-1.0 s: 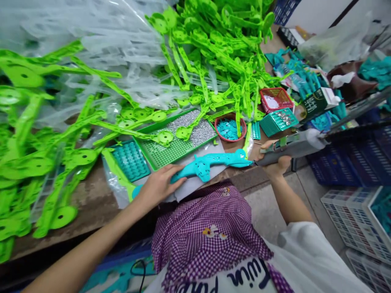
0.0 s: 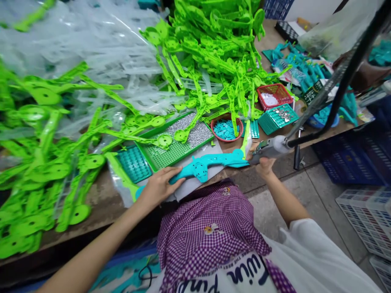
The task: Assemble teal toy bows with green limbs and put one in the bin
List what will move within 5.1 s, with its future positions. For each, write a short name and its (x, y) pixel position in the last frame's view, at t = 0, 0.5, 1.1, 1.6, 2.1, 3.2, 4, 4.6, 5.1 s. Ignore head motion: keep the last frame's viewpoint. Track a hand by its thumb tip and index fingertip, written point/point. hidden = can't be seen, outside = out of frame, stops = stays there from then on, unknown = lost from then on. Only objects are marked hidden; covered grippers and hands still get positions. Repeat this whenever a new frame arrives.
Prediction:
grey electric screwdriver: (271, 148) (174, 117) (144, 94) stops
teal toy bow with green limbs: (199, 167) (199, 169) (203, 167) (203, 168) (198, 165) (200, 176) (199, 173) (207, 164) (204, 167)
left hand: (184, 178)/(184, 170) (180, 174)/(182, 168) (128, 191)/(117, 184) (121, 201)/(125, 191) unknown
right hand: (263, 161)/(252, 154) (170, 140)/(179, 134) (164, 198)/(168, 201) (159, 192)/(159, 200) (153, 191)/(149, 200) (251, 146)/(253, 144) (289, 145)/(286, 152) (292, 132)/(292, 139) (293, 139)/(291, 145)

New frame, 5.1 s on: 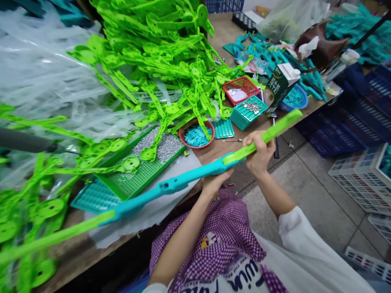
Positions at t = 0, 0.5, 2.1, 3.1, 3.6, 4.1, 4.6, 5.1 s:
teal toy bow with green limbs: (170, 186) (175, 179) (169, 184) (161, 179) (163, 175) (165, 180) (161, 180) (155, 188)
thin metal pin tool: (233, 140) hidden (236, 140) (224, 170) (217, 169) (230, 145) hidden hidden
left hand: (233, 168)/(226, 160) (231, 174)/(225, 169) (218, 187)/(219, 183) (210, 176)/(212, 170) (210, 174)/(212, 164) (212, 169)/(208, 169) (212, 176)/(205, 168) (216, 173)/(207, 161)
right hand: (254, 135)/(256, 140) (213, 139)/(219, 134) (242, 146)/(237, 141) (228, 170)/(224, 173) (219, 174)/(217, 175) (227, 142)/(225, 139) (226, 128)/(222, 136) (253, 131)/(235, 141)

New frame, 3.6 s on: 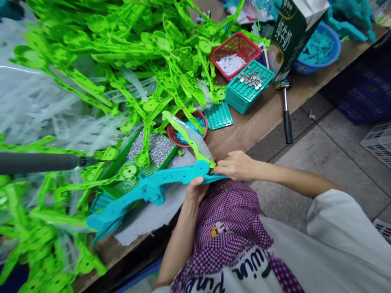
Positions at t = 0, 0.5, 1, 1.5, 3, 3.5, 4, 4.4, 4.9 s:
teal toy bow with green limbs: (152, 188) (157, 190) (147, 196) (142, 206) (171, 194) (171, 196) (168, 196) (176, 194) (186, 187)
thin metal pin tool: (214, 168) (225, 138) hidden hidden (205, 162) stops
left hand: (205, 177)/(209, 161) (208, 170)/(205, 168) (208, 179)/(201, 168) (212, 175)/(203, 161) (150, 216)/(150, 205) (111, 249)/(113, 232) (109, 251)/(116, 232) (128, 223)/(142, 216) (129, 223)/(139, 216)
right hand: (218, 173)/(217, 172) (222, 134)/(220, 129) (211, 123)/(211, 132) (247, 124)/(227, 137) (204, 179)/(196, 166) (203, 175)/(201, 165) (204, 175)/(203, 163) (201, 137)/(203, 136) (178, 164)/(180, 163)

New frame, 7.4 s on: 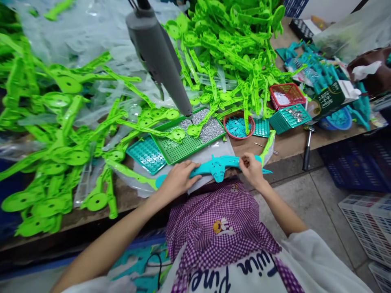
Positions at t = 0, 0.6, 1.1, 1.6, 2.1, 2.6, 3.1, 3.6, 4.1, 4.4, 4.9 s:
teal toy bow with green limbs: (217, 168) (216, 166) (217, 168) (219, 148) (217, 143) (216, 141) (213, 144) (216, 153) (222, 167) (222, 167) (221, 177)
left hand: (200, 176)/(201, 167) (201, 175)/(202, 165) (148, 206)/(151, 199) (117, 168)/(112, 160) (114, 161)/(112, 153) (163, 155)/(160, 141) (165, 150)/(164, 147) (155, 171)/(149, 161) (151, 190)/(148, 193) (152, 186)/(146, 189) (128, 204)/(114, 197)
right hand: (241, 160)/(240, 158) (239, 138)/(236, 129) (264, 173)/(260, 166) (286, 135)/(284, 128) (286, 130)/(279, 126) (260, 132)/(256, 128) (276, 131)/(276, 120) (285, 139)/(280, 138) (273, 165)/(274, 163) (272, 166)/(273, 163) (279, 160)/(278, 159)

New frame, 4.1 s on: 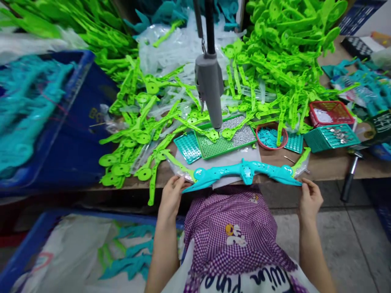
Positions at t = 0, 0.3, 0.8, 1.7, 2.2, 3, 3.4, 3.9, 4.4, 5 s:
teal toy bow with green limbs: (247, 171) (247, 171) (246, 179) (227, 164) (233, 166) (233, 165) (233, 164) (234, 164) (236, 164) (231, 162)
small hammer with black handle: (351, 174) (351, 174) (351, 174) (351, 174) (351, 174) (348, 173) (299, 184) (320, 189) (307, 185) (286, 187)
left hand: (186, 174)/(181, 177) (188, 171)/(181, 173) (171, 179)/(162, 172) (138, 185)/(124, 186) (206, 187)/(198, 167) (227, 174)/(225, 162) (226, 174)/(224, 163) (226, 174)/(224, 165) (231, 174)/(231, 155) (259, 168)/(262, 154)
right hand: (302, 182)/(302, 180) (301, 183)/(302, 181) (311, 177)/(309, 176) (300, 169)/(298, 170) (286, 176)/(285, 183) (340, 173)/(349, 176) (304, 201)/(299, 196) (311, 206)/(314, 193) (307, 200)/(306, 186) (289, 205)/(286, 190)

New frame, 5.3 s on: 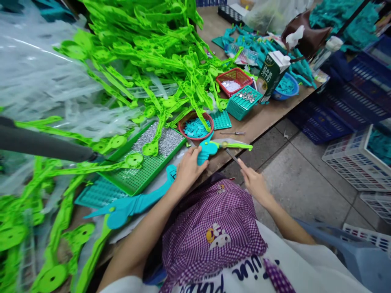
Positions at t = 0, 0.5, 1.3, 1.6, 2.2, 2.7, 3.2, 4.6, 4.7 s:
teal toy bow with green limbs: (172, 175) (173, 176) (173, 176) (175, 178) (175, 176) (188, 170) (191, 172) (190, 183) (190, 189)
small hammer with black handle: (235, 159) (255, 159) (265, 153) (251, 163) (248, 155) (240, 152) (178, 210) (138, 251) (153, 219)
left hand: (206, 163)/(202, 149) (206, 162)/(202, 150) (203, 156)/(201, 151) (207, 164)/(203, 151) (207, 162)/(202, 149) (217, 158)/(212, 143) (125, 260)/(130, 259) (116, 271)/(106, 272) (126, 268)/(114, 265)
right hand: (246, 173)/(241, 161) (259, 171)/(257, 160) (264, 167)/(266, 155) (257, 179)/(253, 167) (251, 173)/(247, 161) (243, 169)/(242, 156) (202, 208)/(187, 203) (177, 232)/(158, 231) (182, 215)/(166, 207)

